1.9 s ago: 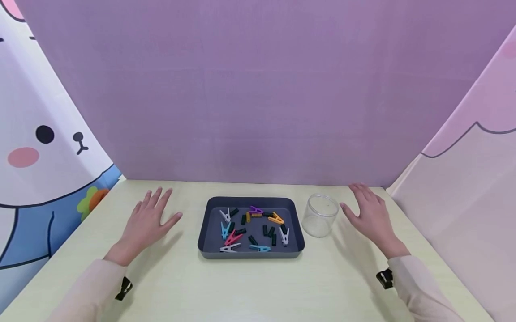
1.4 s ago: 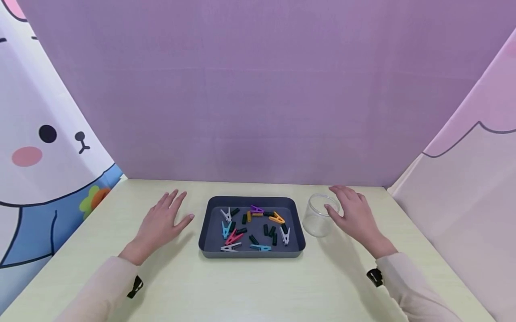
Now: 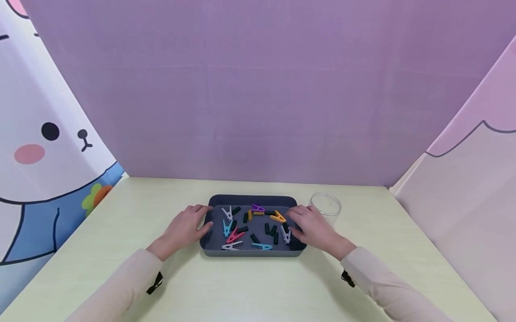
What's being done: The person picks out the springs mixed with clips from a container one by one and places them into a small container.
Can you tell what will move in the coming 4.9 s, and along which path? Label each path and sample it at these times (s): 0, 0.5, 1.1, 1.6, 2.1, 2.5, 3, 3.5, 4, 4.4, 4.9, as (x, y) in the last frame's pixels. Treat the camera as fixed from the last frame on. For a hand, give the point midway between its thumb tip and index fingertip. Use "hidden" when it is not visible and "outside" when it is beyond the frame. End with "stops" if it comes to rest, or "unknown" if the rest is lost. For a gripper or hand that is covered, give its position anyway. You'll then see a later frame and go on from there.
small dark green spring: (267, 228) (267, 228) (267, 228) (267, 228) (267, 228) (270, 229) (281, 228) (291, 213) (310, 201) (317, 199) (321, 202)
right hand: (286, 224) (279, 232) (275, 237) (274, 237) (273, 239) (275, 238) (279, 231) (291, 214) (310, 204) (318, 202) (322, 205)

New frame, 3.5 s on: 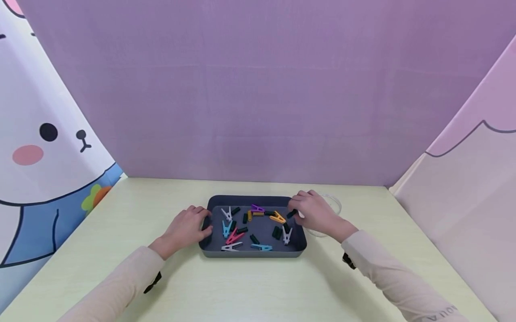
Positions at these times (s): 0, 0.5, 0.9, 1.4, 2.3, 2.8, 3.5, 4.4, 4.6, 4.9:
small dark green spring: (291, 214) (309, 202) (317, 200) (321, 203) (318, 211) (328, 223) stops
right hand: (291, 215) (310, 205) (318, 203) (322, 205) (320, 207) (320, 204) (302, 205) (279, 227) (277, 227) (275, 226)

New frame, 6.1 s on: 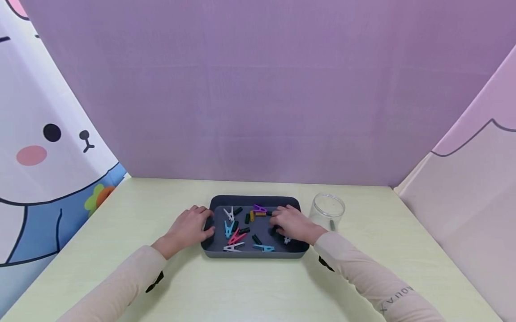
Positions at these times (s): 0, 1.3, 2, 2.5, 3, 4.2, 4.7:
small dark green spring: (274, 230) (282, 216) (303, 201) (315, 198) (323, 200) (324, 207) (329, 225)
right hand: (272, 230) (281, 218) (303, 204) (317, 202) (324, 203) stops

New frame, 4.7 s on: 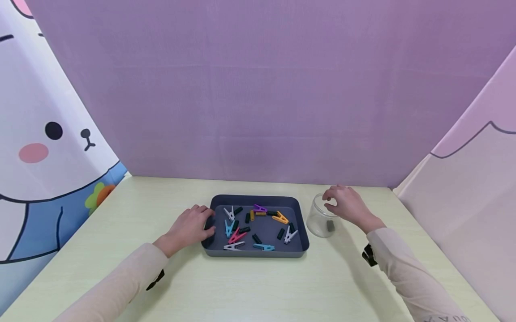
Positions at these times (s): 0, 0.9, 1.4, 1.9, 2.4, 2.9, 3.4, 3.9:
right hand: (324, 203) (299, 209) (288, 222) (281, 230) (277, 231) stops

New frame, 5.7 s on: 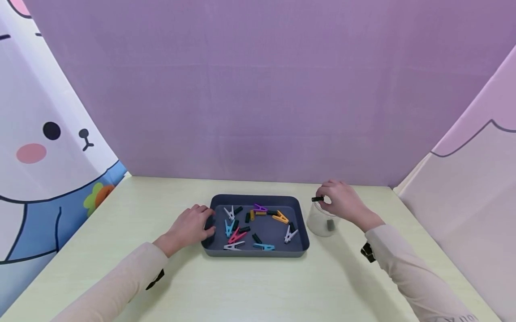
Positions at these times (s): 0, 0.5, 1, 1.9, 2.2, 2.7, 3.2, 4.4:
small dark green spring: (318, 199) (325, 201) (326, 203) (317, 215) (317, 215) (317, 215) hidden hidden
right hand: (318, 202) (325, 203) (326, 205) (326, 204) (322, 202) (307, 204) (294, 213) (290, 224)

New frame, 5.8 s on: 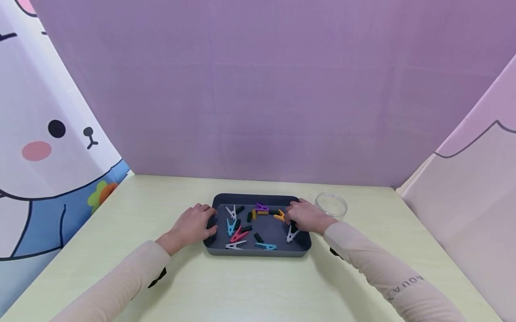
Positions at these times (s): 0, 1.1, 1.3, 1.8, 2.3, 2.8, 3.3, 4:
small dark green spring: (293, 227) (292, 228) (291, 227) (291, 223) (296, 212) (304, 204) (316, 199) (325, 203)
right hand: (291, 225) (293, 226) (293, 225) (293, 221) (297, 215) (306, 206) (320, 201) (330, 204)

